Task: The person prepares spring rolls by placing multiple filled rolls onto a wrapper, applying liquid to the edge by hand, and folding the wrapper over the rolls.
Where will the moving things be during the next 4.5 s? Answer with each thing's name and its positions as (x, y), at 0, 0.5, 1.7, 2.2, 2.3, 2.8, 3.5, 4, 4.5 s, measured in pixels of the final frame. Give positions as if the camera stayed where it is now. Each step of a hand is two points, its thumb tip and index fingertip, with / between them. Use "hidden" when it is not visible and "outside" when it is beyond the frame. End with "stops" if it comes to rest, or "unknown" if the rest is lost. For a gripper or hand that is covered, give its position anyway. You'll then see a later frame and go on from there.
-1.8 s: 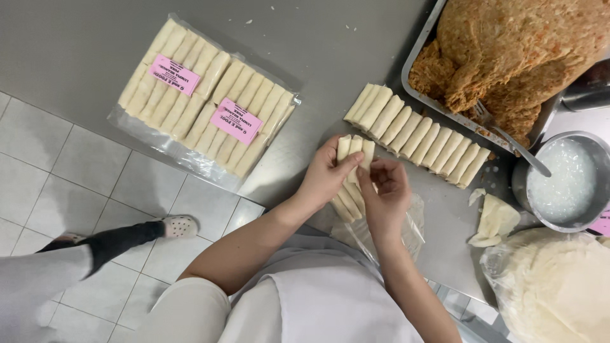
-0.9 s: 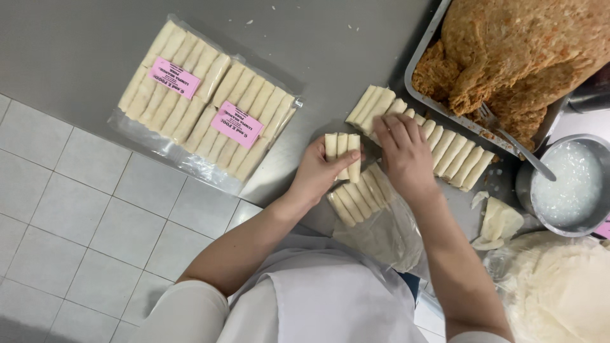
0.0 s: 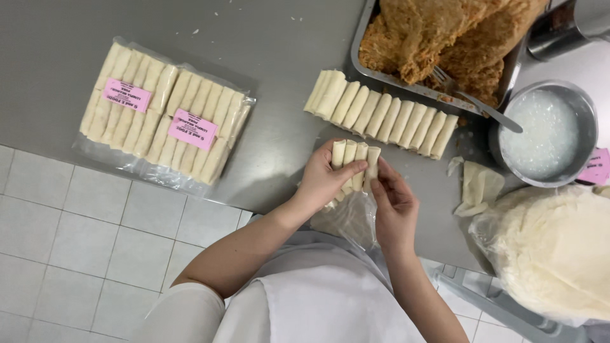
bunch of four spring rolls: (356, 162) (383, 172) (418, 188) (427, 193) (438, 205) (465, 222) (395, 229) (358, 215) (359, 201)
clear bag of spring rolls: (347, 205) (347, 205) (347, 205) (347, 205) (347, 205) (355, 188) (363, 195) (333, 196) (338, 192)
left hand: (368, 162)/(356, 150) (397, 174)/(384, 162) (406, 168)/(417, 146) (432, 177)/(423, 143) (425, 194)/(417, 171) (399, 219)/(396, 216) (403, 225)/(424, 222) (308, 222)/(352, 165) (350, 247)/(347, 157)
right hand: (371, 182)/(380, 161) (384, 191)/(400, 176) (432, 177)/(435, 162) (414, 206)/(435, 181) (434, 221)/(455, 195) (459, 238)/(486, 219) (386, 243)/(408, 217) (366, 234)/(375, 204) (367, 217)/(374, 194)

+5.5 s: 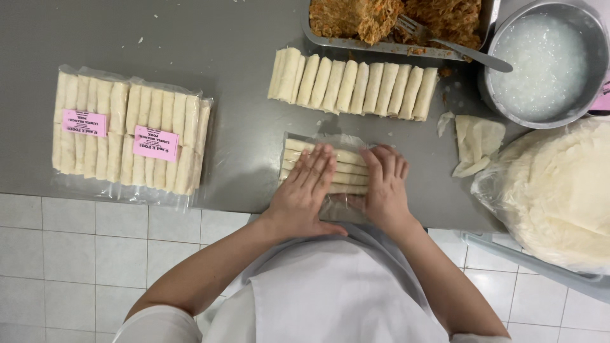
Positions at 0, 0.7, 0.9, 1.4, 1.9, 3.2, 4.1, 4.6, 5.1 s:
pair of spring rolls: hidden hidden hidden (259, 111) (291, 107) (394, 168) (536, 85) (535, 81) (492, 144)
left hand: (347, 241)/(336, 158) (348, 231)/(367, 179) (322, 177)/(316, 139) (254, 108)/(257, 93) (288, 115)/(284, 90) (396, 168)/(403, 111) (342, 144)/(337, 126) (384, 192)/(404, 177) (376, 197)/(370, 199)
right hand: (338, 197)/(361, 147) (340, 107)/(328, 92) (293, 79)/(281, 72) (299, 91)/(281, 78) (288, 112)/(284, 92) (401, 176)/(385, 137) (543, 101)/(547, 69) (549, 95)/(532, 65) (498, 158)/(501, 136)

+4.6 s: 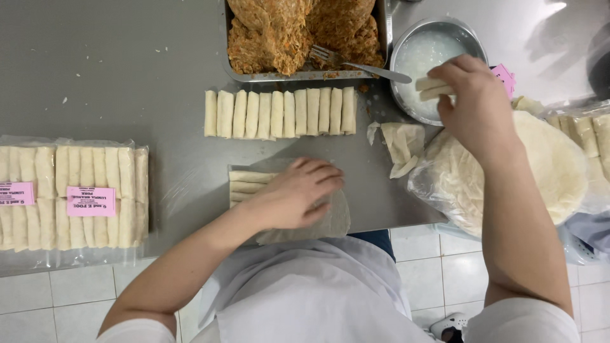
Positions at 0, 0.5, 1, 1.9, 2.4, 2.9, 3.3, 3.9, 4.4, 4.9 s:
pair of spring rolls: (436, 88) (413, 146) (339, 224) (295, 228) (302, 222) (302, 222) (302, 222) hidden hidden hidden
pink paper label: hidden hidden hidden hidden hidden hidden hidden (490, 78) (492, 80) (332, 207)
left hand: (331, 206)/(346, 189) (326, 212)/(320, 215) (327, 217)/(323, 214) (333, 221)/(328, 216) (319, 236)/(315, 186) (295, 237)/(249, 175) (305, 249)/(282, 189) (313, 249)/(309, 194) (320, 245)/(309, 185) (331, 224)/(325, 173)
right hand: (448, 98)/(429, 75) (420, 158)/(416, 139) (344, 234)/(341, 211) (333, 235)/(324, 213) (335, 230)/(327, 194) (326, 194)/(333, 167) (325, 209)/(329, 181) (496, 82)/(503, 79) (514, 73)/(510, 72) (337, 203)/(341, 188)

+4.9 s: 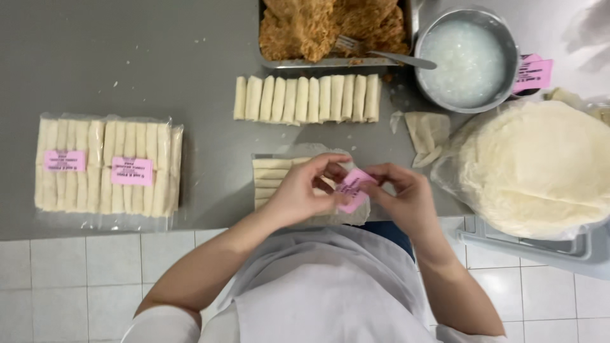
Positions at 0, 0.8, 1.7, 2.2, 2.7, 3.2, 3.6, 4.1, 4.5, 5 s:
clear bag of spring rolls: (294, 183) (299, 189) (316, 188) (319, 188) (321, 181) (301, 182) (305, 183) (286, 163) (67, 162) (56, 168)
pink paper label: (354, 190) (376, 175) (316, 193) (317, 190) (319, 186) (295, 187) (298, 189) (287, 179) (64, 161) (48, 166)
left hand: (352, 205)/(348, 155) (352, 182)/(353, 177) (318, 188)/(325, 156) (335, 210)/(342, 169) (330, 179)/(334, 151) (309, 158)/(318, 139) (310, 164)/(324, 139) (283, 119)/(280, 119) (25, 206)/(25, 212) (35, 236)/(3, 265)
right hand: (359, 187)/(363, 172) (387, 197)/(381, 180) (384, 156)/(324, 192) (357, 218)/(360, 218) (377, 168)/(409, 146) (350, 156)/(311, 148) (335, 182)/(324, 153) (300, 211)/(299, 175) (111, 132)/(85, 106) (227, 101)/(198, 91)

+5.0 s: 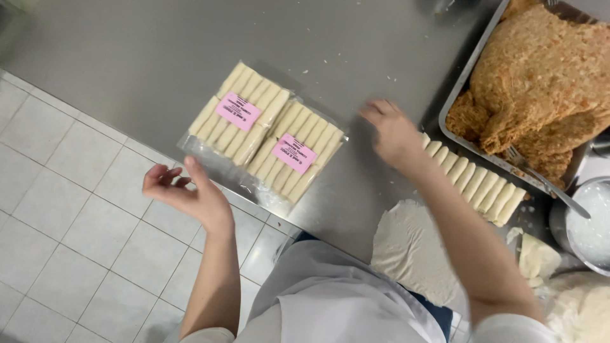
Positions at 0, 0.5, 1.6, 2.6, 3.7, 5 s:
bunch of four spring rolls: hidden (380, 161) (417, 208) (394, 190) (396, 185) (544, 273)
left hand: (189, 158)/(155, 169) (391, 155)/(395, 145) (414, 206)/(420, 200) (395, 184)/(391, 180) (407, 184)/(395, 179) (572, 263)/(571, 251)
right hand: (380, 134)/(361, 112) (387, 173)/(383, 158) (415, 218)/(431, 209) (414, 191)/(424, 185) (414, 191)/(427, 172) (512, 276)/(551, 257)

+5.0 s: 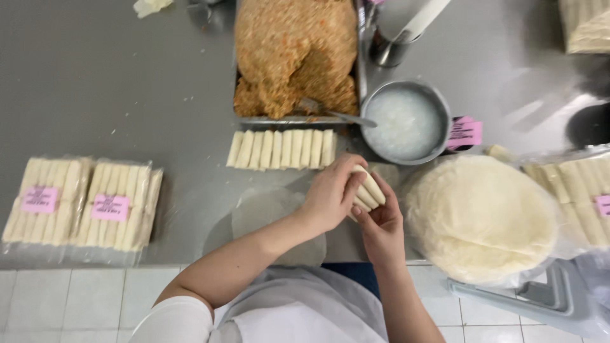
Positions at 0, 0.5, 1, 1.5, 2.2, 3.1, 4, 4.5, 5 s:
bunch of four spring rolls: (366, 191) (388, 230) (398, 241) (382, 247) (340, 203) (310, 209) (314, 209) (316, 200) (279, 194)
empty clear plastic bag: hidden hidden (404, 3) (196, 86) (282, 212) (244, 204) (249, 206) (262, 193) (237, 197)
left hand: (365, 173)/(367, 163) outside outside (141, 74)/(138, 71) (296, 222)/(305, 218) (271, 209)/(272, 210) (297, 209)/(299, 205) (302, 212)/(304, 211) (315, 206)/(317, 206)
right hand: (354, 207)/(376, 174) (392, 244)/(402, 216) (402, 255)/(410, 225) (388, 262)/(391, 229) (336, 214)/(354, 189) (308, 224)/(324, 195) (308, 219)/(314, 192) (309, 213)/(320, 191) (304, 205)/(311, 180)

